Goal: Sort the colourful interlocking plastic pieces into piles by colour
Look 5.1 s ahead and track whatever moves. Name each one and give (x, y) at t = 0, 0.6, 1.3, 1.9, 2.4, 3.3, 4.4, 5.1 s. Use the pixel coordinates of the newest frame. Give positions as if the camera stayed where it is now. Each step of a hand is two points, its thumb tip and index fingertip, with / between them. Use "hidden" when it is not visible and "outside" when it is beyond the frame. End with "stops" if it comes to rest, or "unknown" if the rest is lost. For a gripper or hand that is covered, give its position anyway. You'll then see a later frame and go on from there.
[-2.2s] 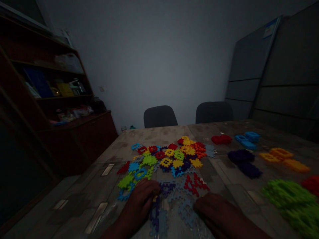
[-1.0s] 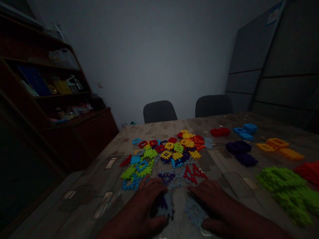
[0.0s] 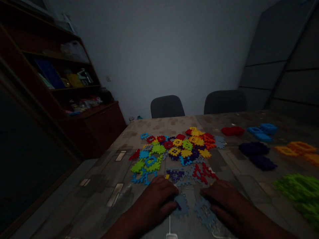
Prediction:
grey square plastic piece: (181, 206) (181, 208) (182, 202) (180, 196) (179, 195) (199, 191) (207, 203) (216, 209)
purple triangular plastic piece: (177, 206) (173, 207) hidden hidden hidden (159, 191) (159, 191) hidden
left hand: (175, 206)/(180, 200) (170, 197)/(176, 196) (174, 213)/(181, 201) (174, 196)/(179, 189) (175, 208)/(181, 186) (197, 202)/(197, 177) (202, 231)/(201, 195) (176, 190)/(179, 181)
right hand: (213, 205)/(201, 195) (216, 196)/(202, 189) (212, 199)/(201, 196) (207, 193)/(194, 188) (206, 188)/(194, 177) (223, 183)/(210, 177) (222, 217)/(202, 185) (223, 219)/(205, 190)

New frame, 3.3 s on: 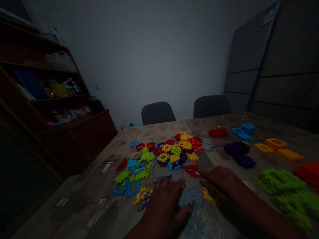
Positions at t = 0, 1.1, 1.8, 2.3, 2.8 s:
grey square plastic piece: (187, 197) (196, 209) (204, 214) (204, 215) hidden
left hand: (185, 209)/(185, 183) outside/(190, 201) (165, 199)/(168, 189) (165, 196)/(167, 192) (178, 177)/(183, 174)
right hand: (209, 185)/(197, 181) (210, 222)/(190, 191) (211, 224)/(193, 195) (216, 228)/(191, 196) (202, 206)/(193, 192)

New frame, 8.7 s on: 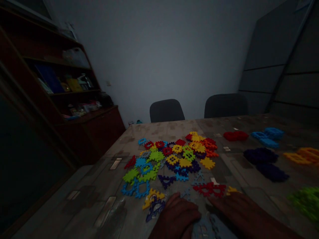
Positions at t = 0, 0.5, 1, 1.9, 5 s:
bunch of grey square pieces: (202, 230) (202, 230) (202, 230) (201, 235) (191, 232)

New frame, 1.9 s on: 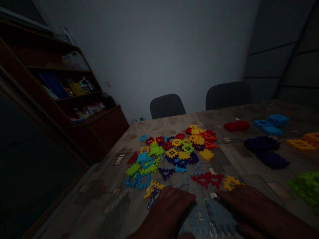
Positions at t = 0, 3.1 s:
bunch of grey square pieces: (197, 219) (189, 216)
left hand: outside/(196, 201) outside/(180, 206)
right hand: (240, 223)/(219, 197) (235, 230)/(214, 190)

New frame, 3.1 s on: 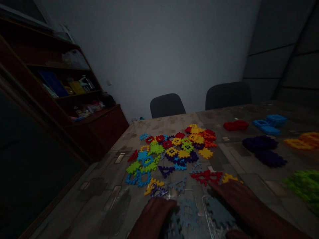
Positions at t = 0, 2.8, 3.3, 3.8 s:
stack of grey plastic pieces: (219, 212) (215, 206) stops
left hand: outside/(179, 202) (172, 150)/(172, 145) (168, 152)/(167, 149) (171, 148)/(169, 143)

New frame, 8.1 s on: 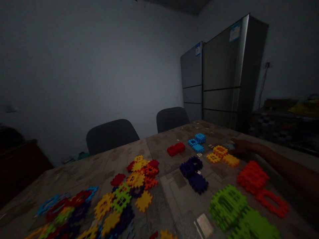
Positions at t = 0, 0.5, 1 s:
right hand: (225, 141)/(225, 138) (227, 144)/(227, 140) (196, 158)/(190, 157)

